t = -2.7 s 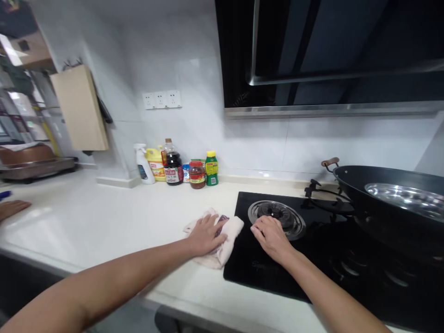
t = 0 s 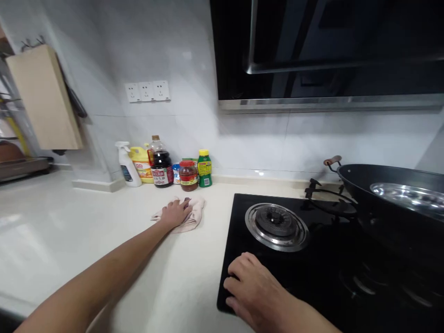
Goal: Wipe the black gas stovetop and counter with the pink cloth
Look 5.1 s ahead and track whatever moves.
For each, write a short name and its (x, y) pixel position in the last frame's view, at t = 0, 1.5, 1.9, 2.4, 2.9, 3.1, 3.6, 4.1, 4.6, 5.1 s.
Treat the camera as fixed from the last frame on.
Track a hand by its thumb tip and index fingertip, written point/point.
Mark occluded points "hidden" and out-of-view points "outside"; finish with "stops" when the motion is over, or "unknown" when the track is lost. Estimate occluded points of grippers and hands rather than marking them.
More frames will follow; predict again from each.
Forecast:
pink cloth with purple stripe: (182, 215) (231, 285) outside outside (65, 323) (38, 313) (89, 323) outside outside outside
left hand: (191, 207)/(190, 201) (244, 283)/(243, 255) outside outside outside/(86, 296) outside/(46, 288) outside/(101, 299) outside/(208, 321) outside outside
right hand: (228, 301)/(233, 297) (277, 222)/(277, 228) (275, 251)/(276, 255) (310, 329)/(303, 310) (310, 323)/(306, 306) (310, 325)/(306, 307) (308, 325)/(306, 312) (311, 321)/(307, 319) outside outside

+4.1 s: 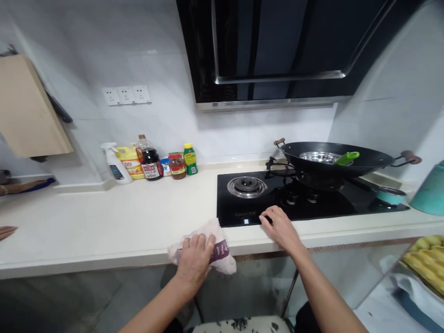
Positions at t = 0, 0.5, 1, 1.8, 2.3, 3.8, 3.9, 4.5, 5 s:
pink cloth with purple stripe: (207, 249) (242, 235) (249, 244) (269, 237) (347, 226) (307, 212) (303, 208) (287, 188) (275, 188)
left hand: (206, 262)/(212, 237) (257, 241)/(261, 235) (233, 246)/(242, 230) (198, 220)/(196, 217) (198, 220)/(197, 217) (204, 225)/(203, 219) stops
right hand: (262, 216)/(262, 218) (261, 254)/(258, 237) (250, 261)/(244, 232) (268, 251)/(262, 230) (349, 240)/(347, 218) (310, 204)/(309, 198) (306, 198)/(304, 193) (286, 184)/(287, 181) (267, 187)/(269, 183)

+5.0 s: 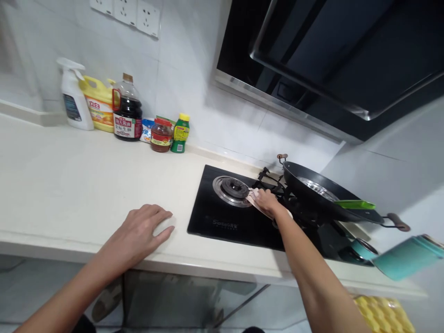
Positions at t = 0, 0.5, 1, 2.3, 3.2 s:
pink cloth with purple stripe: (262, 203) (244, 212) (212, 228) (269, 227) (287, 244)

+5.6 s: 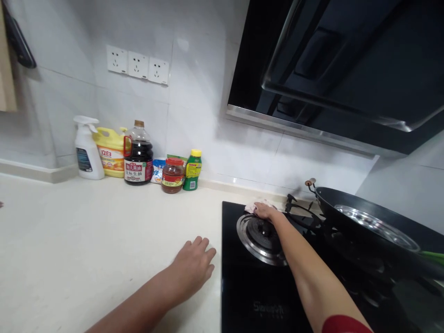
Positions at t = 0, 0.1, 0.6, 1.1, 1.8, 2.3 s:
pink cloth with purple stripe: (257, 208) (255, 207) (239, 210) (237, 250) (285, 284) (301, 248)
left hand: (211, 263)/(214, 259) (211, 263)/(214, 258) (211, 262)/(214, 257) (200, 249)/(208, 256) (203, 257)/(210, 258) (204, 258)/(212, 255)
right hand: (252, 212)/(254, 207) (247, 211)/(248, 205) (225, 224)/(225, 214) (238, 288)/(235, 277) (273, 284)/(272, 246) (304, 236)/(300, 225)

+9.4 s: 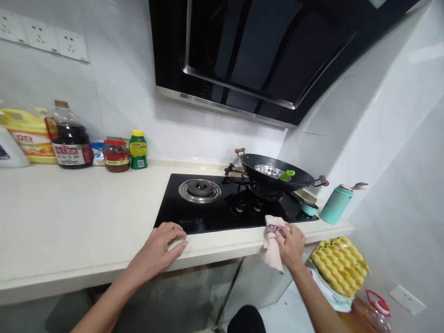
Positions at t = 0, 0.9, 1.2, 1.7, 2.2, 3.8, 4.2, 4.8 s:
pink cloth with purple stripe: (276, 241) (230, 246) (244, 246) (220, 253) (119, 276) outside outside (11, 244)
left hand: (185, 242)/(187, 241) (232, 257)/(234, 244) (256, 256)/(261, 241) (229, 256)/(238, 242) (118, 295)/(129, 255) outside/(13, 264) outside (78, 222)/(70, 212)
right hand: (278, 233)/(277, 231) (268, 216)/(264, 216) (267, 217)/(262, 220) (264, 220)/(262, 223) (263, 224)/(263, 224) unknown

